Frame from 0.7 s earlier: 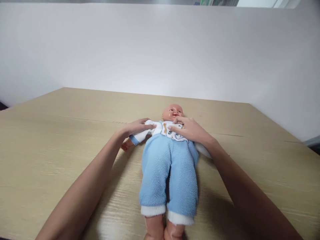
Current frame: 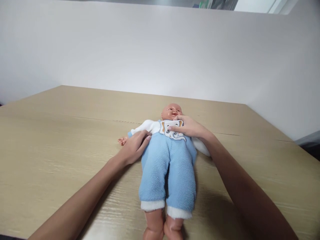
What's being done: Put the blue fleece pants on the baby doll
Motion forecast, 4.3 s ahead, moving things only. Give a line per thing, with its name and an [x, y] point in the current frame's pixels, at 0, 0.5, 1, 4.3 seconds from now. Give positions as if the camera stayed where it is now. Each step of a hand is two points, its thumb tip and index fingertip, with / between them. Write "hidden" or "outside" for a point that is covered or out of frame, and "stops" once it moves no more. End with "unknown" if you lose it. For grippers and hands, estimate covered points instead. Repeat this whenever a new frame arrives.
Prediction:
left hand: [150, 137]/[151, 140] [150, 135]/[150, 135] [189, 129]/[188, 125] [184, 125]/[180, 122]
right hand: [167, 129]/[172, 126] [188, 126]/[195, 125] [210, 156]/[213, 144] unknown

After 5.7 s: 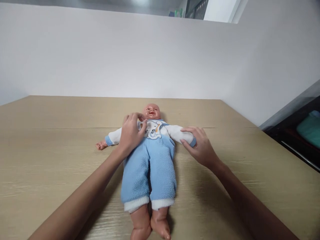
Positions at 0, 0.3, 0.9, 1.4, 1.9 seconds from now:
left hand: [146, 121]/[146, 120] [132, 136]/[133, 137] [132, 135]/[131, 140] [151, 130]/[150, 127] [177, 139]/[177, 128]
right hand: [183, 140]/[181, 132] [170, 138]/[170, 143] [172, 138]/[175, 138] [182, 140]/[187, 128] [181, 137]/[190, 123]

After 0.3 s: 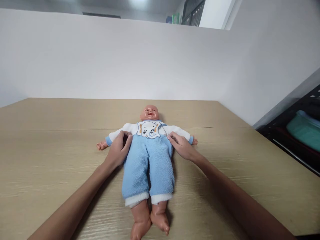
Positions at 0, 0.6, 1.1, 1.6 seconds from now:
left hand: [132, 135]/[132, 137] [132, 135]/[131, 140] [150, 130]/[149, 127] [175, 138]/[175, 128]
right hand: [167, 137]/[168, 142] [170, 137]/[173, 137] [180, 139]/[184, 128] [179, 137]/[187, 123]

